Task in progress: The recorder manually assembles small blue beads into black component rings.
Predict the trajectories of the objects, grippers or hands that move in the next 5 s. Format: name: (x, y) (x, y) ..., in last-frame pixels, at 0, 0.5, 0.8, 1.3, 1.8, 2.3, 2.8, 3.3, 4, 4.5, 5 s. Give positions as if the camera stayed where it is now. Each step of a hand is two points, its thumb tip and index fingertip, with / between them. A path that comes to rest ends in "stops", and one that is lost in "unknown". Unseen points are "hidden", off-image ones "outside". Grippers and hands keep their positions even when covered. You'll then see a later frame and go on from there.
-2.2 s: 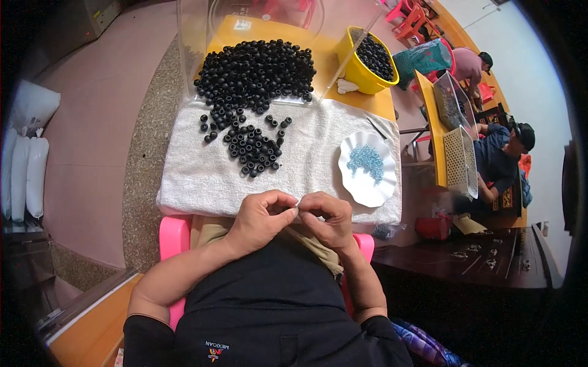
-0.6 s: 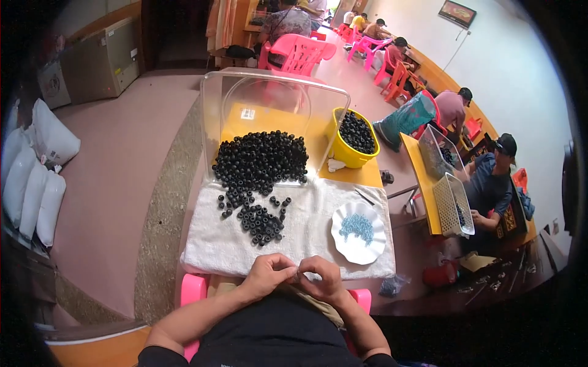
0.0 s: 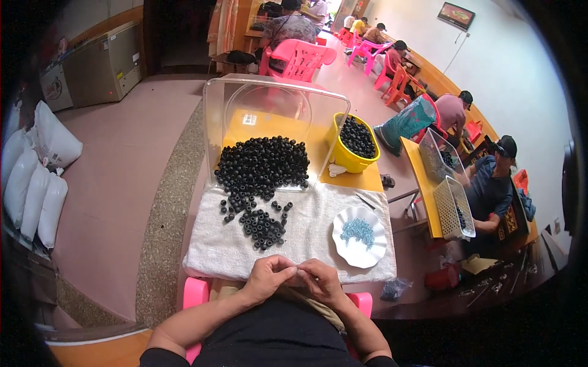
black component ring: (297, 268) (296, 268) (297, 269) (299, 270) (294, 269) (298, 271) (299, 275) (302, 275) (305, 284) (305, 282) (305, 278)
left hand: (294, 269)/(295, 267) (292, 269)/(293, 267) (294, 268)/(294, 267) (295, 273)/(294, 270) (291, 268)/(292, 267) (295, 271)/(295, 270) (294, 275)/(296, 274) (296, 274)/(299, 272) (302, 286)/(303, 277) (301, 283)/(301, 277) (300, 277)/(302, 273)
right hand: (300, 274)/(300, 267) (300, 274)/(300, 268) (301, 274)/(300, 270) (303, 270)/(299, 270) (299, 274)/(299, 268) (358, 250)/(360, 244) (302, 283)/(303, 271) (306, 277)/(307, 272) (308, 286)/(305, 284) (307, 285)/(302, 281) (301, 284)/(305, 272)

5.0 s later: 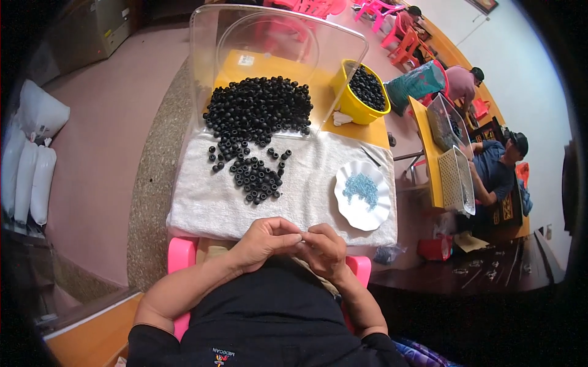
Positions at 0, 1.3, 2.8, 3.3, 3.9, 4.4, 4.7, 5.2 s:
black component ring: (302, 239) hidden hidden (295, 221) (297, 225) (300, 230) (297, 226) (291, 221)
left hand: (296, 237)/(299, 233) (295, 229)/(296, 226) (295, 228)/(295, 225) (291, 224)/(292, 219) (292, 228)/(292, 223) (296, 234)/(294, 229) (293, 230)/(291, 227) (288, 222)/(285, 219)
right hand: (298, 245)/(302, 233) (287, 136)/(288, 129) (295, 143)/(293, 142) (299, 218)/(300, 218) (301, 227)/(296, 222) (304, 230)/(301, 227) (301, 228)/(299, 224) (295, 228)/(296, 218)

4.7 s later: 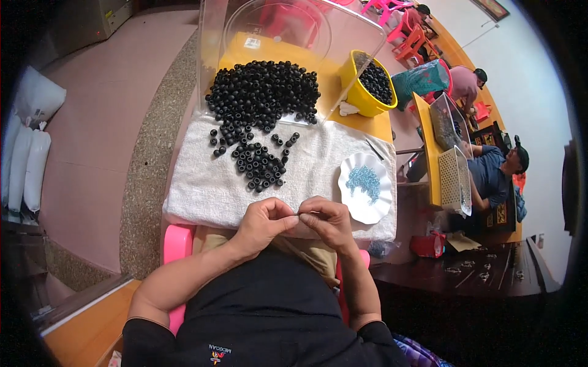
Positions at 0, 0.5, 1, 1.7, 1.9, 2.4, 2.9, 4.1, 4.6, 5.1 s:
left hand: (295, 220)/(292, 217) (290, 212)/(287, 209) (290, 215)/(286, 211) (289, 215)/(285, 210) (289, 216)/(285, 212) (281, 216)/(277, 212) (288, 231)/(293, 216) (285, 228)/(294, 213) (285, 223)/(294, 212) (284, 221)/(294, 212)
right hand: (303, 219)/(301, 214) (297, 218)/(300, 208) (293, 219)/(298, 212) (292, 218)/(299, 207) (294, 220)/(299, 210) (284, 223)/(290, 207) (385, 142)/(391, 134) (375, 71)/(377, 64) stops

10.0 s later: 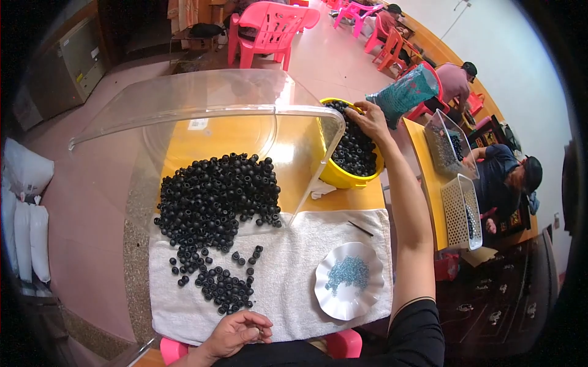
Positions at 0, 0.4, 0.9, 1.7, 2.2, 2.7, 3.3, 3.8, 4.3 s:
black component ring: (259, 249) (259, 249) (259, 249) (259, 249) (259, 249) (259, 249) (259, 249) (261, 244) (272, 281)
left hand: (254, 329)/(262, 323) (255, 330)/(262, 323) (261, 329)/(268, 321) (264, 328)/(270, 319) (263, 328)/(269, 319) (264, 328)/(270, 320) (270, 329)/(274, 321) (274, 333)/(277, 323) (268, 327)/(271, 318)
right hand: (347, 111)/(353, 107) (355, 108)/(356, 106) (382, 139)/(379, 136) (339, 126)/(342, 121) (336, 120)/(337, 116) (338, 125)/(333, 115) (343, 206)/(340, 204) (275, 245)/(262, 235) (278, 281)/(273, 270)

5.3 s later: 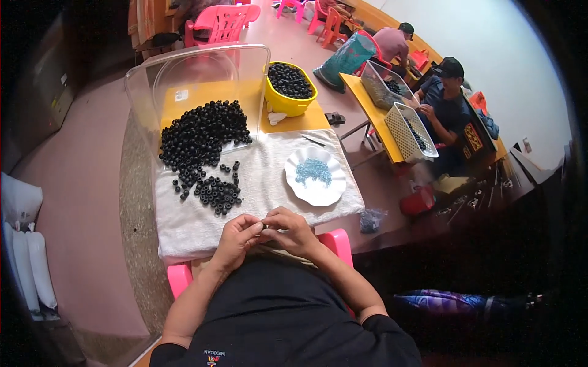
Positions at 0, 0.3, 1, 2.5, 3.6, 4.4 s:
right hand: (267, 231)/(266, 223) (266, 231)/(266, 223) (328, 187)/(325, 186) (298, 202)/(297, 198) (271, 231)/(269, 232) (268, 230)/(269, 222)

